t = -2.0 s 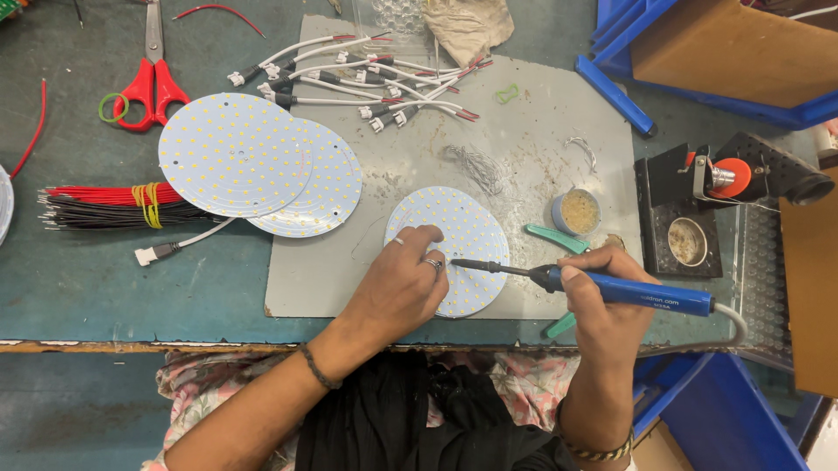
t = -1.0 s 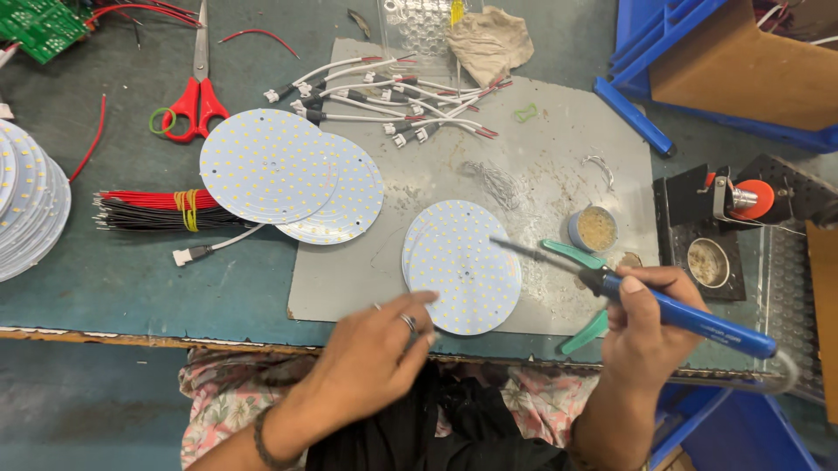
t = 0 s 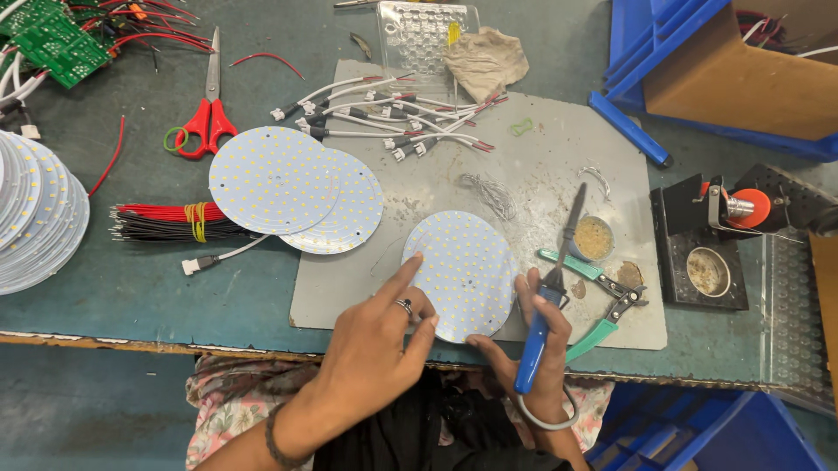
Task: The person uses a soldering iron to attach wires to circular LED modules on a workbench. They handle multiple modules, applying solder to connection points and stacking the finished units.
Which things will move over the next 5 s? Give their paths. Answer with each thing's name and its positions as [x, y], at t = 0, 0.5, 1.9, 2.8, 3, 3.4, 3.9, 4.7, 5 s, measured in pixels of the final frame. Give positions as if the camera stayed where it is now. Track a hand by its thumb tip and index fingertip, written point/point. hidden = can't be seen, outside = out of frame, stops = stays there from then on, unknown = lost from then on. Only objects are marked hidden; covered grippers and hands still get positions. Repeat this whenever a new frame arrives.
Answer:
blue soldering iron: [551, 290] [557, 294] [551, 347] [546, 346] [546, 346] [545, 349] [542, 349] [555, 345] [558, 342]
round white LED board: [465, 283] [455, 277] [406, 291] [414, 288] stops
left hand: [430, 323]/[421, 320] [422, 277]/[420, 276] [372, 309]/[369, 301] [383, 311]/[377, 309] stops
right hand: [468, 342]/[532, 301] [472, 345]/[537, 311] [576, 359]/[561, 338] [569, 356]/[553, 335] [570, 357]/[553, 335] [568, 359]/[554, 336] [562, 357]/[550, 333] [575, 350]/[562, 329] [578, 349]/[564, 331]

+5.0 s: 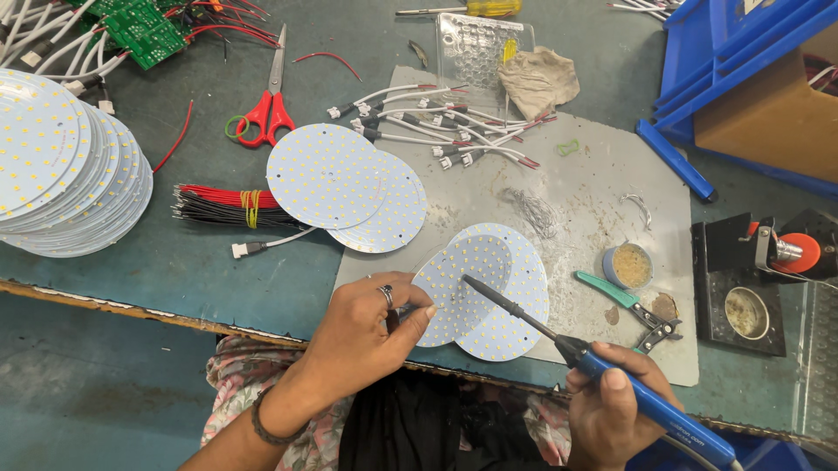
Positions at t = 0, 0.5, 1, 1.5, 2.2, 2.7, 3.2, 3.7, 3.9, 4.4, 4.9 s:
blue soldering iron: [594, 365] [585, 365] [581, 363] [584, 366] [607, 336] [627, 337] [639, 353] [618, 341] [617, 342] [628, 357] [622, 353]
round white LED board: [458, 290] [458, 292] [460, 292] [458, 290] [358, 209] [367, 205] stops
left hand: [429, 313]/[423, 308] [428, 314]/[422, 309] [430, 316]/[423, 311] [428, 311]/[421, 306] [320, 226]/[312, 219] [437, 272]/[429, 270] [487, 299]/[479, 297] [486, 299]/[479, 297] [487, 297]/[480, 295] [487, 308]/[479, 308] [492, 312]/[483, 308]
right hand: [616, 374]/[600, 354] [613, 376]/[594, 353] [607, 374]/[589, 351] [610, 374]/[592, 351] [653, 345]/[626, 329] [667, 347]/[639, 333] [655, 348]/[643, 338] [622, 332]/[615, 325] [621, 334]/[615, 326] [630, 347]/[621, 337] [623, 343]/[616, 332]

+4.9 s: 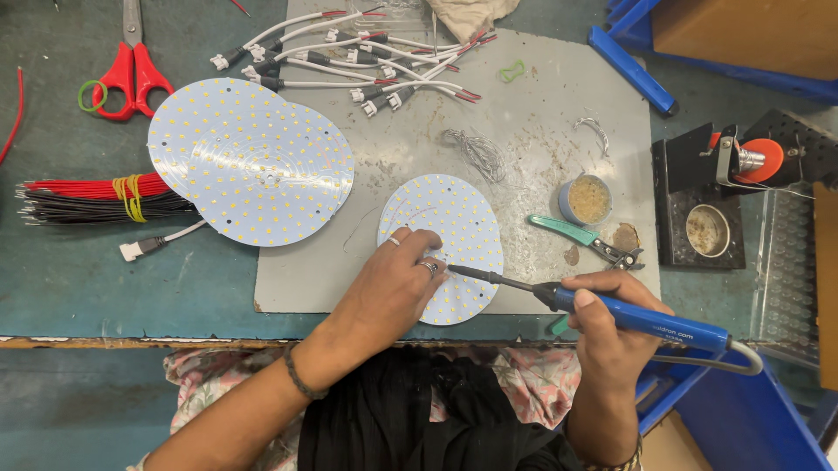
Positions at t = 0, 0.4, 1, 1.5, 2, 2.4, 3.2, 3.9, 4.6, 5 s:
blue soldering iron: [584, 304] [582, 305] [584, 303] [616, 304] [608, 298] [598, 295] [587, 296] [564, 262] [567, 231] [564, 225]
round white LED board: [443, 262] [443, 262] [443, 262] [424, 271] [384, 287] [333, 282] [320, 285] stops
thin silver solder wire: [444, 266] [441, 265] [439, 267] [398, 321] [358, 374] hidden hidden [424, 232] stops
left hand: [443, 276]/[433, 272] [439, 275]/[429, 273] [434, 278]/[427, 274] [389, 335]/[387, 319] [348, 373]/[343, 373] [261, 340]/[266, 335] [371, 267]/[369, 261] [412, 246]/[408, 243] stops
right hand: [584, 295]/[577, 281] [579, 294]/[572, 279] [584, 292]/[577, 281] [640, 305]/[620, 290] [633, 306]/[615, 289] [617, 298]/[602, 284] [605, 291]/[593, 280] [564, 252]/[557, 244] [571, 213]/[558, 217] [566, 209]/[554, 211]

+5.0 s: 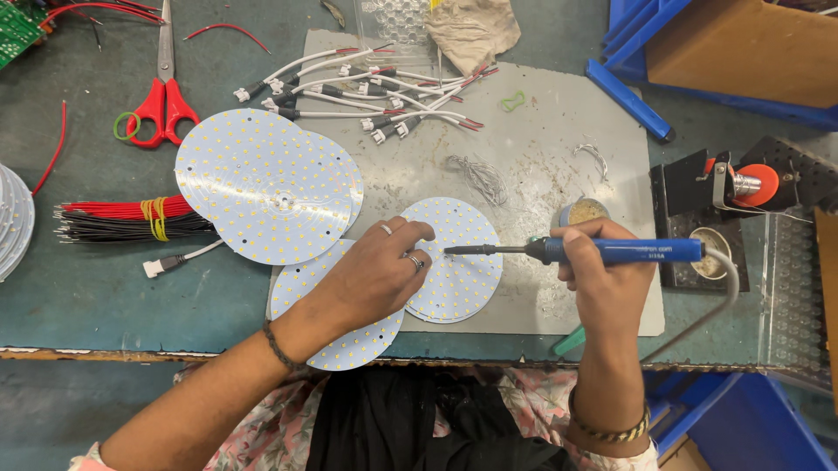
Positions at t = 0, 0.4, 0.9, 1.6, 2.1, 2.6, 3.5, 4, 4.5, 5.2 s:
blue soldering iron: [571, 250] [570, 267] [570, 267] [575, 273] [592, 282] [580, 277] [577, 272] [574, 259] [581, 269] [603, 277]
right hand: [573, 235]/[561, 236] [565, 254]/[557, 247] [568, 257]/[559, 250] [578, 267]/[567, 256] [595, 276]/[582, 266] [583, 272]/[572, 262] [585, 262]/[569, 257] [589, 250]/[572, 247] [595, 260]/[579, 256] [615, 270]/[598, 264]

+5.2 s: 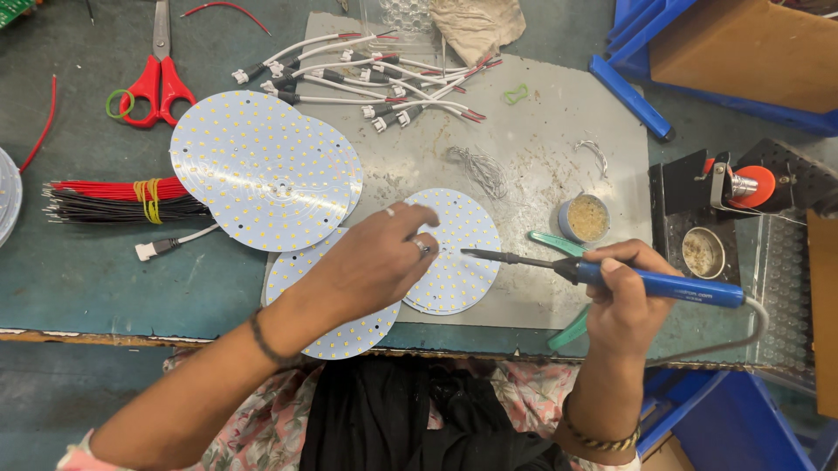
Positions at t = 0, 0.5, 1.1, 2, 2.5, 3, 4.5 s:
blue soldering iron: [600, 273] [584, 276] [508, 323] [528, 293] [530, 296] [576, 314] [566, 310]
round white LED board: [333, 293] [332, 295] [315, 303] [348, 288] [243, 162] stops
round white LED board: [444, 249] [444, 249] [445, 291] [451, 288] [446, 296] [447, 292] [390, 283]
left hand: [430, 256]/[421, 253] [379, 349]/[380, 336] [302, 386]/[305, 368] [328, 349]/[316, 347] [350, 283]/[346, 277] [442, 315]/[444, 307] [357, 369]/[351, 366]
right hand: [612, 266]/[596, 260] [603, 279]/[592, 254] [455, 368]/[498, 333] [463, 344]/[515, 309] [470, 344]/[516, 312] [513, 352]/[566, 332] [525, 336]/[562, 318]

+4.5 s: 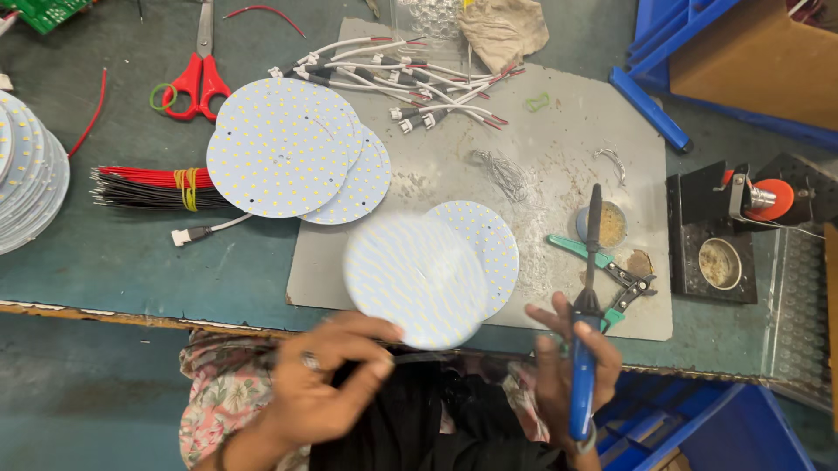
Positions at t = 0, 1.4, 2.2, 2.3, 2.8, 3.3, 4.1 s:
blue soldering iron: [585, 314] [600, 292] [594, 294] [596, 294] [602, 298] [586, 292] [579, 291]
round white LED board: [415, 280] [241, 135] stops
left hand: [384, 360]/[378, 357] [435, 281]/[426, 284] [452, 279]/[439, 283] [454, 278]/[443, 280] [411, 290]/[422, 276] [433, 286]/[416, 282] [438, 273]/[432, 273]
right hand: [543, 339]/[581, 322] [607, 282]/[598, 281] [597, 283]/[587, 280] [596, 282]/[588, 280] [611, 287]/[600, 284] [593, 283]/[583, 280] [584, 279]/[574, 278]

